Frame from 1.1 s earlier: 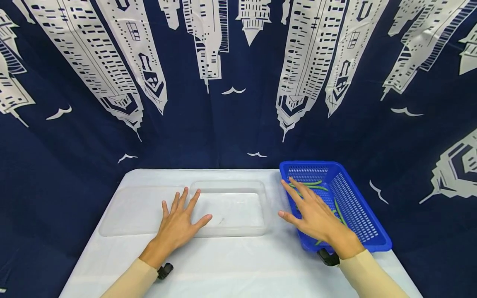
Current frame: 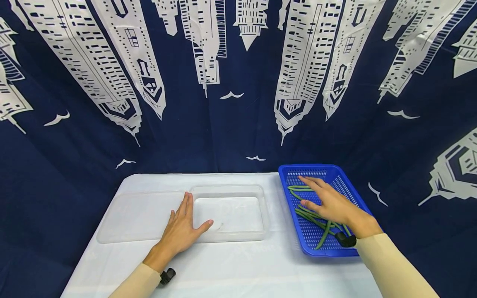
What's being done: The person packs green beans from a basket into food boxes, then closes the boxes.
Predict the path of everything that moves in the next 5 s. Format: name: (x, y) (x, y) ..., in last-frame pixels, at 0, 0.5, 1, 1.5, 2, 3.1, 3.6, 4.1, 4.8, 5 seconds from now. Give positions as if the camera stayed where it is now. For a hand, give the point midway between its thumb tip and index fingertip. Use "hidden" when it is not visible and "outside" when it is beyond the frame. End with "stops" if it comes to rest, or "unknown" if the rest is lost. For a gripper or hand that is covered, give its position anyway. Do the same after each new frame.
green bean: (324, 235) (324, 235) (324, 235) (325, 233) (325, 234) (319, 225) (316, 215) (314, 205) (310, 192) (304, 191)
right hand: (304, 189) (313, 201) (328, 222) (331, 228) (333, 231) (332, 223) (329, 216) (326, 205) (322, 194) (314, 192)

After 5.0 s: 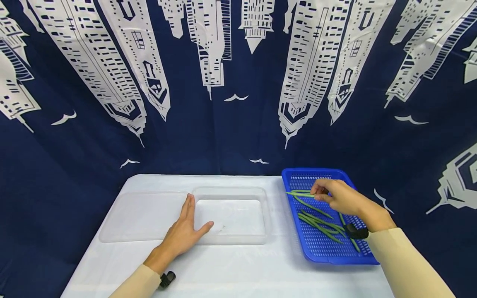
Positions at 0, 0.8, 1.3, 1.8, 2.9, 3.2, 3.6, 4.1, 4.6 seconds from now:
green bean: (308, 195) (282, 193) (265, 193) (249, 193) (233, 198) (229, 199) (227, 202) (230, 207) (230, 207)
right hand: (318, 197) (291, 196) (273, 195) (257, 194) (240, 199) (236, 200) (234, 203) (235, 202) (239, 196)

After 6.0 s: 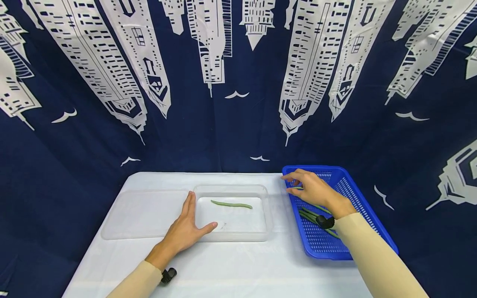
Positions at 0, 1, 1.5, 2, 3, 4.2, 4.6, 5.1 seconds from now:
green bean: (312, 204) (312, 204) (312, 204) (311, 204) (313, 200) (307, 186) (295, 186) (285, 190)
right hand: (289, 185) (312, 200) (315, 205) (317, 204) (318, 199) (314, 188) (303, 189) (292, 192)

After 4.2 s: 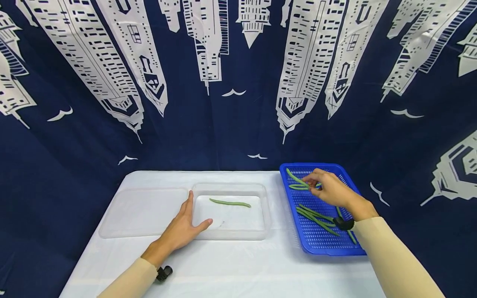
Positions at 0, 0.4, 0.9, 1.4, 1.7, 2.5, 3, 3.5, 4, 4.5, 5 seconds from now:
green bean: (303, 183) (292, 184) (282, 187) (267, 190) (254, 191) (234, 193) (232, 195) (232, 200) stops
right hand: (311, 186) (300, 186) (289, 190) (275, 192) (262, 193) (241, 194) (238, 195) (238, 197) (241, 194) (252, 187) (273, 176)

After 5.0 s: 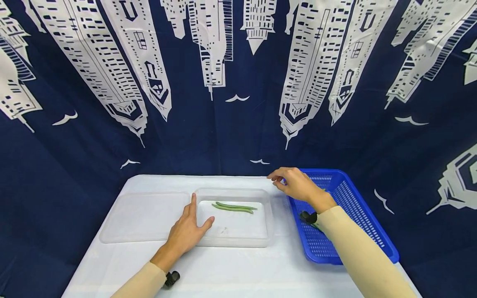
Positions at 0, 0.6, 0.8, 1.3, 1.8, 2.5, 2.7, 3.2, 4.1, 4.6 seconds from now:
green bean: (312, 195) (312, 195) (312, 195) (312, 195) (310, 196) (312, 200) (312, 202) (311, 201) (309, 188) (306, 186)
right hand: (276, 181) (302, 179) (305, 183) (309, 193) (310, 199) (313, 202) (313, 202) (314, 201) (314, 190) (309, 186)

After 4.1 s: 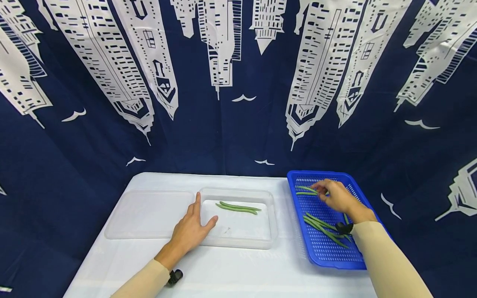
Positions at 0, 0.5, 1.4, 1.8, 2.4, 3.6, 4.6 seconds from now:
green bean: (315, 190) (312, 188) (290, 182) (267, 188) (248, 194) (243, 198) (248, 203)
right hand: (320, 192) (315, 188) (295, 182) (272, 188) (252, 194) (245, 198) (261, 190)

